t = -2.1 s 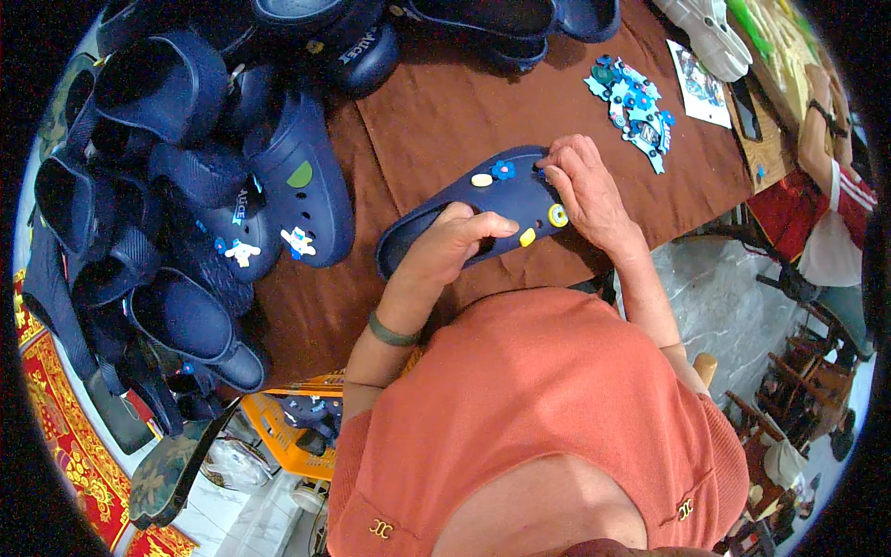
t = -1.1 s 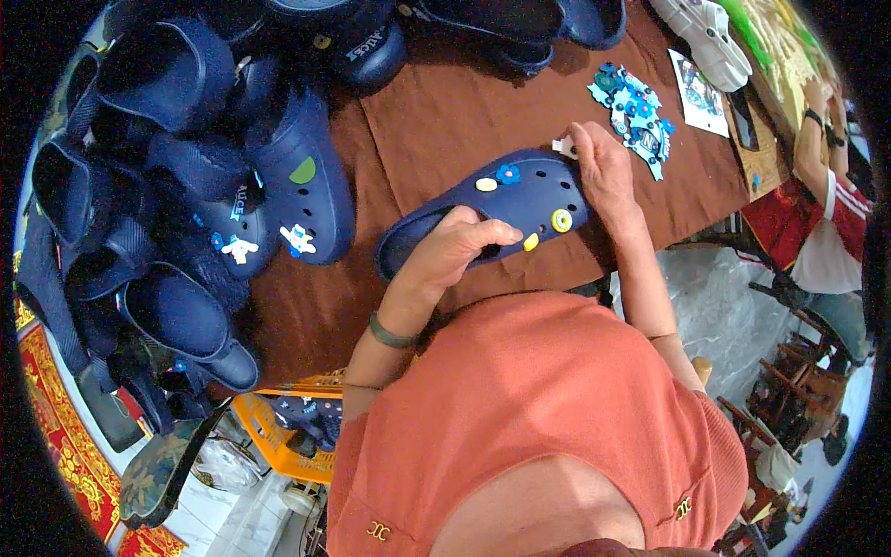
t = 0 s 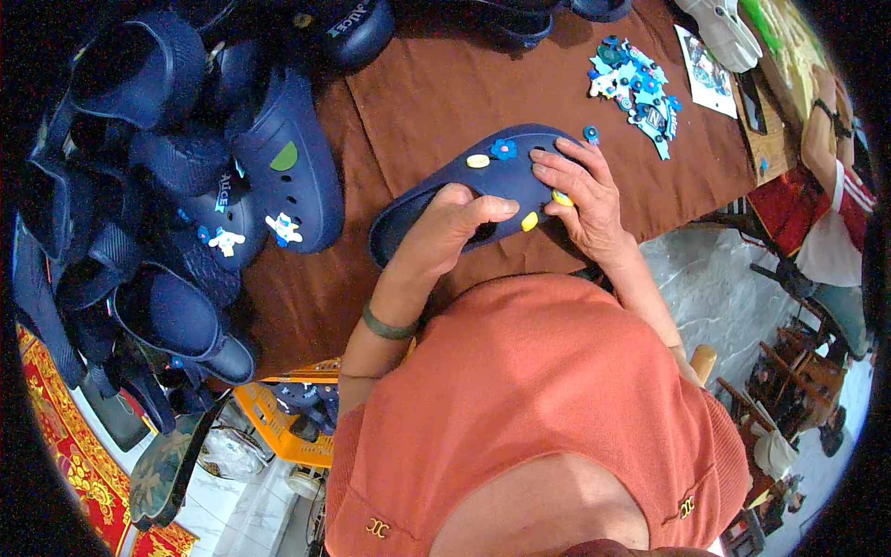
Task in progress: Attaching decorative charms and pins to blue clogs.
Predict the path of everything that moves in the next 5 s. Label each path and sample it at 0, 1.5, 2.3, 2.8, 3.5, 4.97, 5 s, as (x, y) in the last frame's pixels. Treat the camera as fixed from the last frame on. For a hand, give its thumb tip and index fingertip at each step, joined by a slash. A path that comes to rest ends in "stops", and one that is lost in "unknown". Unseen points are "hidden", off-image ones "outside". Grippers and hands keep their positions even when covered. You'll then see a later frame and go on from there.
navy blue clog: (473, 192) (477, 191) (476, 189) (486, 216) (489, 218) (493, 224) (494, 224)
round yellow ring charm: (562, 199) hidden hidden (622, 136) stops
yellow square charm: (529, 220) hidden hidden (582, 110) stops
cream round charm: (477, 160) (476, 158) (479, 162) (504, 185) (506, 179) hidden hidden
blue flower charm: (504, 149) (502, 146) (508, 150) (535, 179) hidden hidden hidden
left hand: (510, 207)/(525, 180) (506, 198)/(507, 207) (515, 209)/(523, 203) (533, 234)/(541, 199) (525, 235)/(539, 210) (519, 243)/(531, 216) (519, 241)/(531, 214)
right hand: (539, 202)/(538, 172) (508, 228)/(537, 212) (605, 109)/(609, 110) (534, 207)/(501, 149) (524, 165)/(513, 166) (490, 179)/(505, 178) (489, 178)/(505, 178)

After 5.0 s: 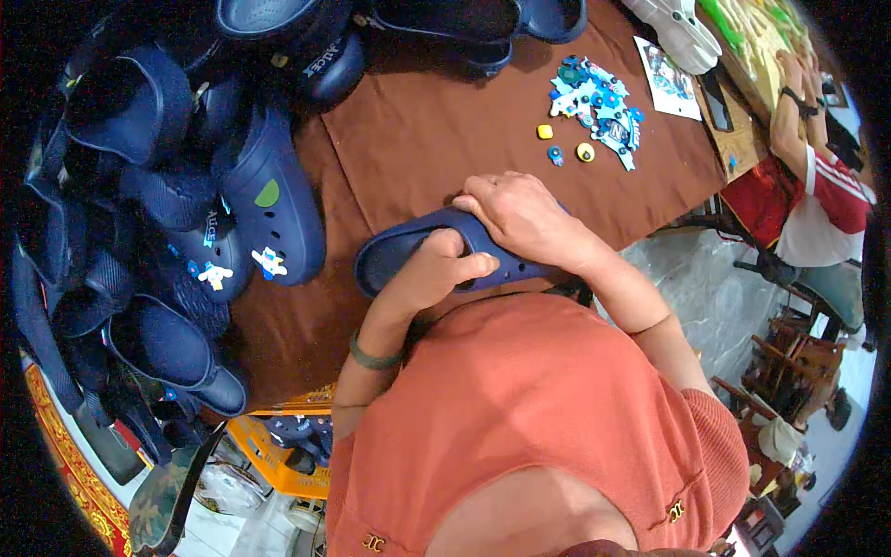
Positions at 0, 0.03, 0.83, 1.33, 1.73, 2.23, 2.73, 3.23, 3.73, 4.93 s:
navy blue clog: (466, 248) (467, 248) (466, 244) (471, 233) (447, 205) (448, 203) (445, 202) (445, 203) (444, 204) (435, 206)
white cartoon character charm: hidden hidden hidden hidden hidden hidden hidden hidden (563, 105) (521, 165)
cream round charm: hidden hidden (476, 214) (571, 135) hidden hidden hidden hidden hidden (552, 118)
left hand: (491, 264)/(502, 238) (491, 263)/(502, 236) (490, 273)/(505, 235) (492, 259)/(500, 250) (458, 216)/(469, 217) (458, 216)/(471, 216) (464, 211)/(473, 218) (463, 216)/(472, 218) (460, 220)/(472, 218) (462, 212)/(469, 234)
right hand: (459, 206)/(475, 204) (459, 205)/(475, 204) (462, 222)/(481, 209) (566, 138)/(570, 128) (588, 120)/(593, 102) (583, 161)/(592, 138) (567, 164)/(574, 142) (584, 167)/(593, 150) (563, 115)/(576, 103) (543, 183)/(534, 155)

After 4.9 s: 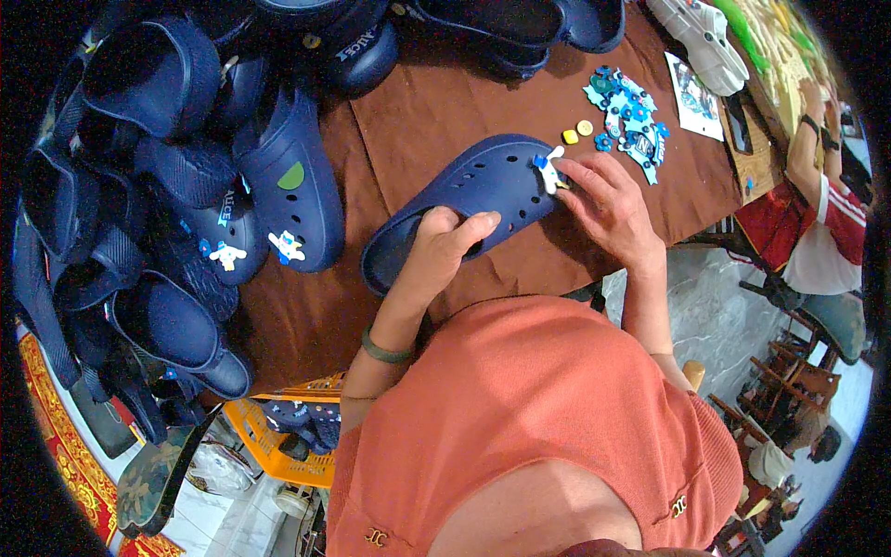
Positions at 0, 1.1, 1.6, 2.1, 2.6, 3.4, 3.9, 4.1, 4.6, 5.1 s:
white cartoon character charm: (550, 170) (557, 149) (528, 163) (528, 167) (541, 165) stops
round yellow ring charm: hidden hidden hidden hidden hidden (603, 172) (571, 202) (553, 207) (537, 198) (534, 198)
left hand: (491, 212)/(494, 234) (497, 227)/(499, 225) (498, 218)/(500, 226) (495, 219)/(502, 218) (500, 213)/(503, 224) (483, 218)/(488, 224) (495, 215)/(500, 218) (498, 215)/(492, 240) (496, 211)/(491, 241) (501, 215)/(503, 237)
right hand: (569, 191)/(563, 162) (572, 168)/(570, 146) (552, 181)/(544, 158) (559, 186)/(544, 165) (559, 171)/(556, 156) (608, 177)/(612, 167) (574, 208)/(575, 197) (556, 212)/(558, 198) (542, 202)/(541, 185) (540, 210)/(536, 192)

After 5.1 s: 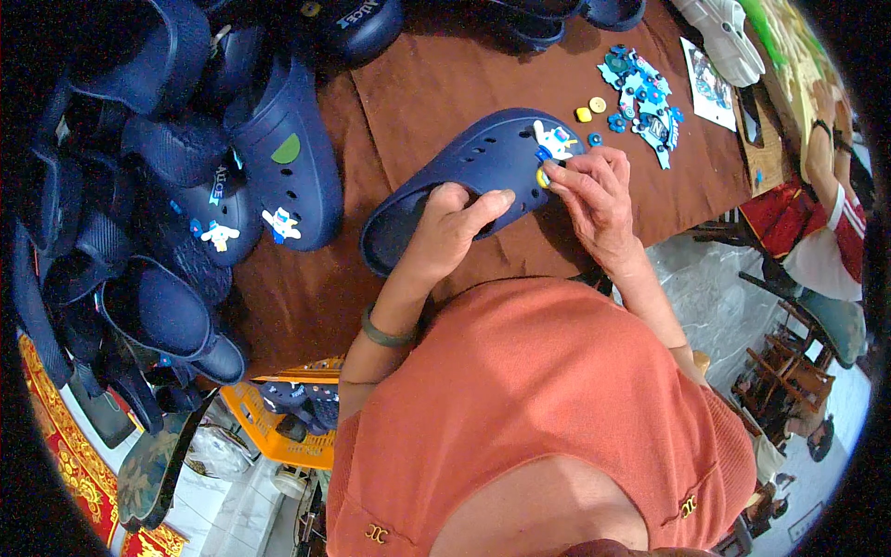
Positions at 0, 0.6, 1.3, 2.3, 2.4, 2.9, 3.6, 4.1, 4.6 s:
yellow square charm: (583, 114) (583, 114) (583, 114) (583, 114) (583, 114) (585, 110) (526, 209) (524, 203) (519, 200)
left hand: (513, 192)/(513, 215) (504, 192)/(507, 200) (504, 187)/(515, 200) (494, 197)/(498, 203) (501, 189)/(509, 194) (507, 192)/(509, 203) (503, 193)/(499, 209) (535, 218)/(507, 205) (521, 209)/(492, 209)
right hand: (551, 188)/(547, 169) (565, 181)/(562, 161) (554, 186)/(558, 166) (592, 156)/(596, 148) (608, 137)/(613, 130) (591, 119)/(588, 105) (525, 216)/(529, 198) (530, 213)/(529, 195) (536, 210)/(530, 195)

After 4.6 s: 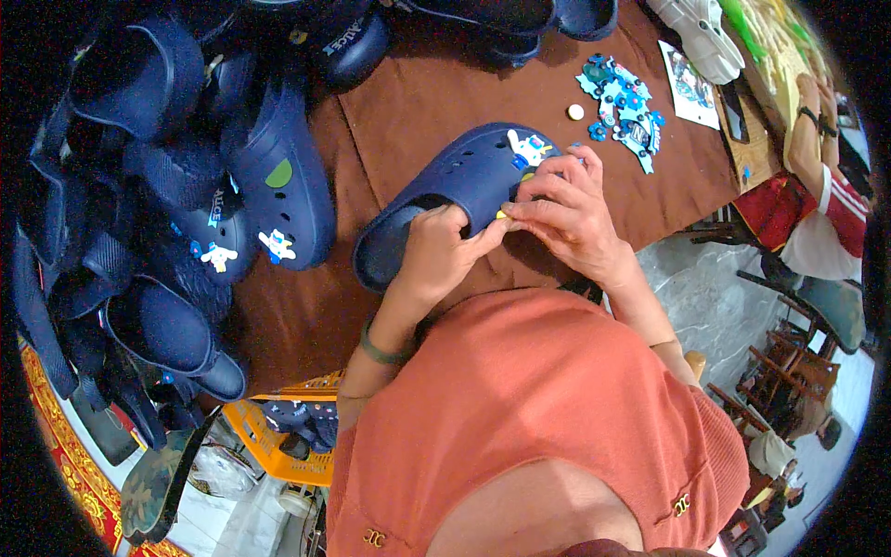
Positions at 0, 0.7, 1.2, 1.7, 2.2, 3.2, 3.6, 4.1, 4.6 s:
navy blue clog: (455, 194) (447, 198) (453, 194) (461, 196) (475, 228) (465, 234) (466, 234) (467, 231) (479, 230)
white cartoon character charm: (529, 148) (515, 137) (523, 143) (525, 155) (566, 219) hidden hidden hidden (568, 220)
round yellow ring charm: (528, 178) hidden hidden (527, 190) (554, 252) stops
yellow square charm: (501, 214) (502, 213) (499, 210) (497, 219) (517, 270) stops
small blue and white charm: (576, 151) (576, 151) (576, 151) (576, 151) (577, 151) (509, 193) (512, 196) stops
left hand: (505, 223)/(478, 225) (495, 228)/(475, 225) (502, 219)/(478, 210) (498, 226)/(476, 222) (514, 241)/(509, 236) (514, 248)/(509, 245) (515, 248)/(507, 246) stops
right hand: (520, 223)/(513, 209) (511, 219)/(516, 200) (510, 219)/(515, 203) (606, 160)/(611, 152) (585, 165)/(582, 146) (532, 201)/(523, 186) (541, 210)/(524, 195) (543, 215)/(519, 196) (594, 143)/(595, 132)

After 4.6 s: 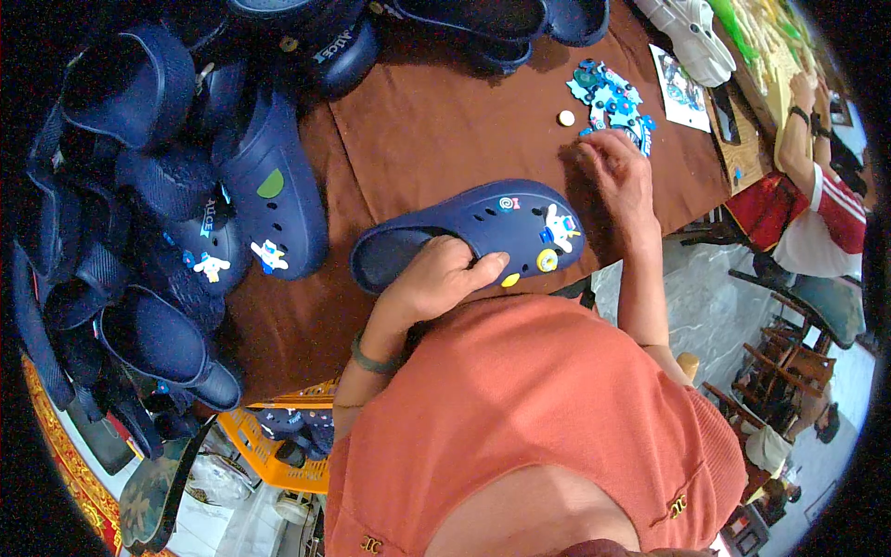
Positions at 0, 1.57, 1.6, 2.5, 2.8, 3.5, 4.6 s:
navy blue clog: (471, 238) (453, 245) (453, 245) (447, 248) (451, 240) (462, 233) hidden
blue flower charm: (586, 134) (472, 220) (472, 220) hidden hidden (475, 200) hidden
left hand: (503, 255)/(493, 257) (506, 264)/(493, 255) (507, 265)/(492, 257) (486, 260)/(487, 233) (496, 240)/(492, 226) (486, 224)/(471, 237) unknown
right hand: (586, 149)/(586, 138) (508, 230)/(489, 215) (510, 232)/(489, 218) (501, 233)/(477, 229) (514, 231)/(480, 212) (563, 181)/(549, 171) (546, 178)/(547, 172)

